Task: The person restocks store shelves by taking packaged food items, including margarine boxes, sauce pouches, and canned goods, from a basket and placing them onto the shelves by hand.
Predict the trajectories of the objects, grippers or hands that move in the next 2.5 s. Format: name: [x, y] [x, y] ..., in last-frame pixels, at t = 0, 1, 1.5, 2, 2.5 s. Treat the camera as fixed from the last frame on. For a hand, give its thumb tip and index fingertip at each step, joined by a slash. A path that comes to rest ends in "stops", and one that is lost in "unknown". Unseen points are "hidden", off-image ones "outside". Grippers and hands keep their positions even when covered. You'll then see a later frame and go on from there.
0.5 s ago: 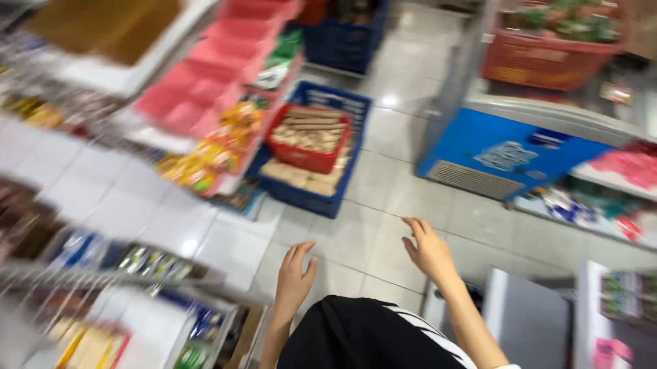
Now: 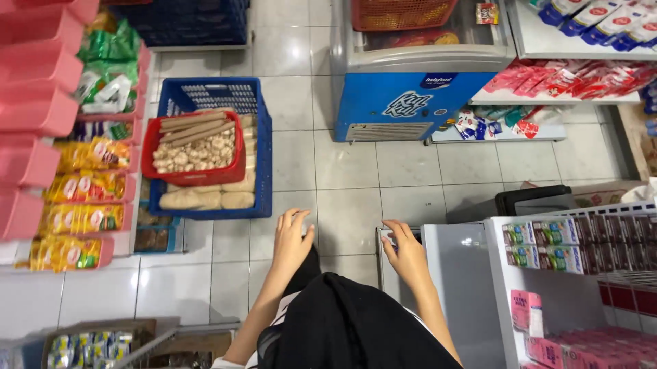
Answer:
small green food can: hidden outside outside [287, 11] [149, 172]
left hand: [312, 228]/[309, 213] [308, 87]/[304, 76] [315, 70]/[311, 61] [286, 75]/[291, 66] [169, 192]/[168, 183]
right hand: [381, 239]/[383, 222] [358, 47]/[358, 31] outside [315, 43]/[295, 20] [210, 176]/[172, 172]

